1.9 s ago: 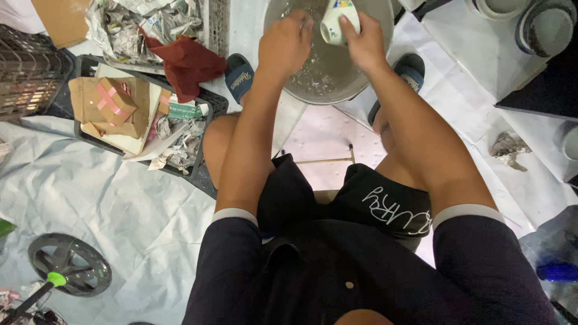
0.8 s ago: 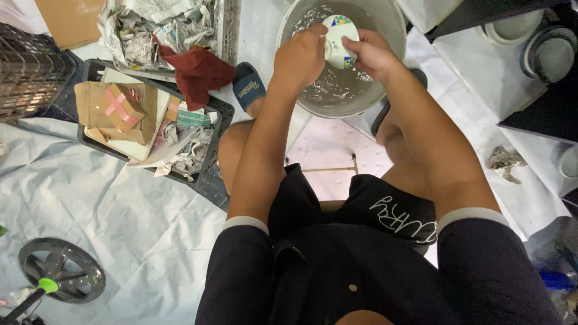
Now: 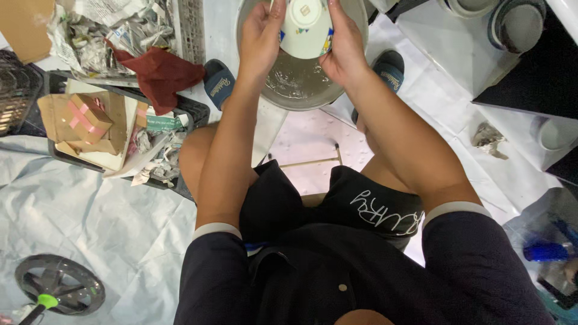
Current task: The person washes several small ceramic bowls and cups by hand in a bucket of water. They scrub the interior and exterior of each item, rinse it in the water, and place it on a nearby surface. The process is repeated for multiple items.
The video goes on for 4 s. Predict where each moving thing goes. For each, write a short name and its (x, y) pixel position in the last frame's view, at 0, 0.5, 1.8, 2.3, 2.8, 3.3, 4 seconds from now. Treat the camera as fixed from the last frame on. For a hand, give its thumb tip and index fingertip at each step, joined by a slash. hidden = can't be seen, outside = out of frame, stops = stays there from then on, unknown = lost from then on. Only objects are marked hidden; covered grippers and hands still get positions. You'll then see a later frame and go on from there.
white ceramic bowl with blue, green and yellow pattern: (305, 27) (302, 41) (299, 21) (317, 31) (318, 39) (306, 58) (292, 39)
left hand: (277, 2)/(286, 8) (290, 9)/(293, 17) (282, 3)/(279, 10) (295, 48)/(284, 27) (297, 53)/(285, 32) (284, 44)/(283, 36) (267, 13)/(266, 20)
right hand: outside (314, 5)/(300, 15) (323, 5)/(316, 4) (320, 34)/(321, 27) (320, 58)/(317, 52) (312, 55)/(308, 55) (316, 17)/(304, 16)

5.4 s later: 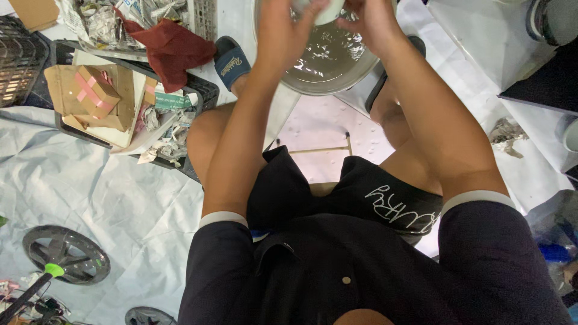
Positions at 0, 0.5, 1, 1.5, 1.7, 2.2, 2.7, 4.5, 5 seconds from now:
white ceramic bowl with blue, green and yellow pattern: (321, 9) (329, 14) (327, 45) (322, 31) (320, 27) (320, 28) (323, 34) (327, 35) (334, 25)
left hand: (317, 7)/outside (317, 43)/(312, 17) (311, 49)/(304, 31) (295, 27)/(291, 11) (307, 24)/(291, 11) (301, 17)/(298, 12) (310, 16)/(297, 4) (300, 34)/(301, 25) (294, 35)/(298, 22)
right hand: outside (349, 0)/outside (340, 31)/(336, 24) (336, 18)/(335, 12) (341, 8)/(341, 8) (335, 6)/(338, 12) (336, 16)/(341, 13) unknown

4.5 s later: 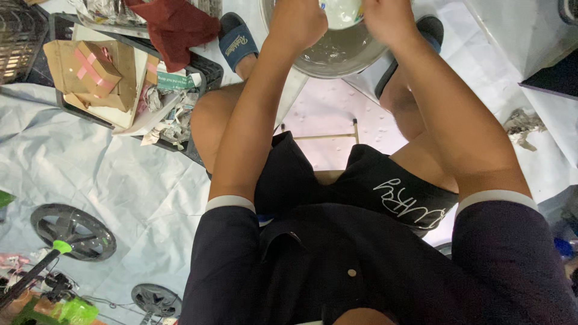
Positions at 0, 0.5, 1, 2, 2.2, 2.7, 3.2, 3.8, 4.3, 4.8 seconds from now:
white ceramic bowl with blue, green and yellow pattern: (341, 12) (350, 0) outside (522, 108) (534, 127) (521, 114) (548, 116) outside stops
small shallow white ceramic dish: hidden hidden hidden hidden hidden hidden hidden hidden (565, 18) (470, 18)
left hand: (312, 12)/(314, 1) (306, 12)/outside (318, 18)/outside (354, 45)/(363, 28) (366, 48)/(380, 33) (399, 69)/(421, 53) (417, 73)/(442, 56) (429, 63)/(459, 42) (423, 61)/(453, 34) (388, 15)/outside

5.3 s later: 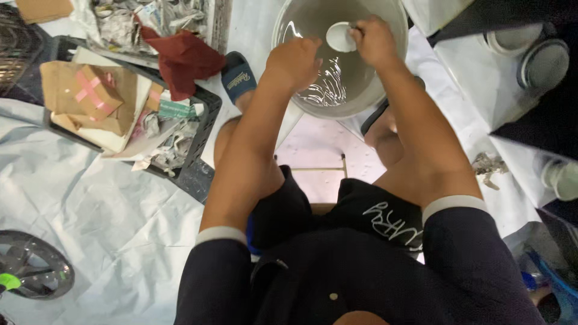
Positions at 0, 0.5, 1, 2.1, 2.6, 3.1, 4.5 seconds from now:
small shallow white ceramic dish: (341, 37) (320, 51) (335, 45) (351, 38) (362, 31) (358, 34) (339, 43)
left hand: (320, 61)/(317, 47) (310, 45)/(309, 24) (305, 39)/(308, 32) (354, 33)/(343, 24) (365, 29)/(358, 10) (358, 31)/(351, 6) (327, 52)/(322, 45)
right hand: (351, 29)/(354, 26) (328, 45)/(331, 43) (345, 41)/(343, 43) (370, 37)/(362, 29) (377, 25)/(373, 17) (371, 29)/(366, 21) (344, 41)/(348, 36)

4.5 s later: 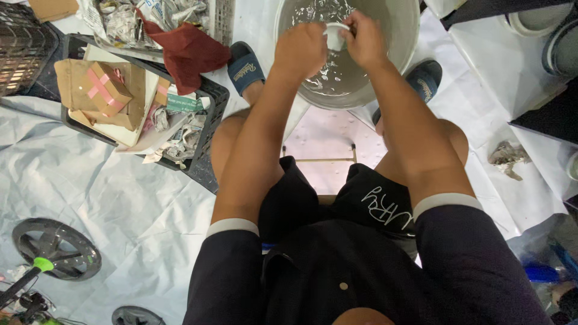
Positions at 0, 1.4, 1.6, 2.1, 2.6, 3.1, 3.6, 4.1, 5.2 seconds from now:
small shallow white ceramic dish: (336, 33) (345, 17) (350, 17) (361, 12) (352, 17) (349, 20) (337, 55) (323, 81) (352, 43)
left hand: (323, 42)/(319, 35) (338, 8)/outside (349, 25)/outside (351, 3)/outside (345, 10)/outside (333, 50)/(321, 29) (323, 60)/(319, 36) (308, 50)/(308, 31) (352, 42)/(342, 31)
right hand: (342, 32)/(346, 26) (361, 4)/outside (359, 21)/outside (377, 12)/(372, 1) (365, 6)/(365, 8) (362, 22)/(354, 10) (345, 49)/(345, 44) (335, 76)/(334, 69) (368, 32)/(364, 31)

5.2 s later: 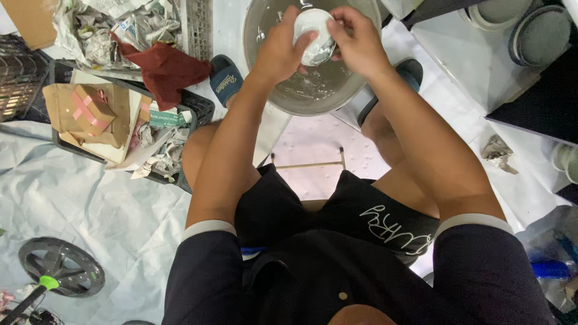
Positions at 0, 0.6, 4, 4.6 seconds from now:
small shallow white ceramic dish: (314, 36) (315, 24) (322, 46) (342, 16)
left hand: (314, 35)/(304, 25) (312, 14)/outside unknown
right hand: (328, 24)/(326, 23) (328, 11)/(320, 17) (343, 28)/(332, 36) (345, 31)/(349, 10)

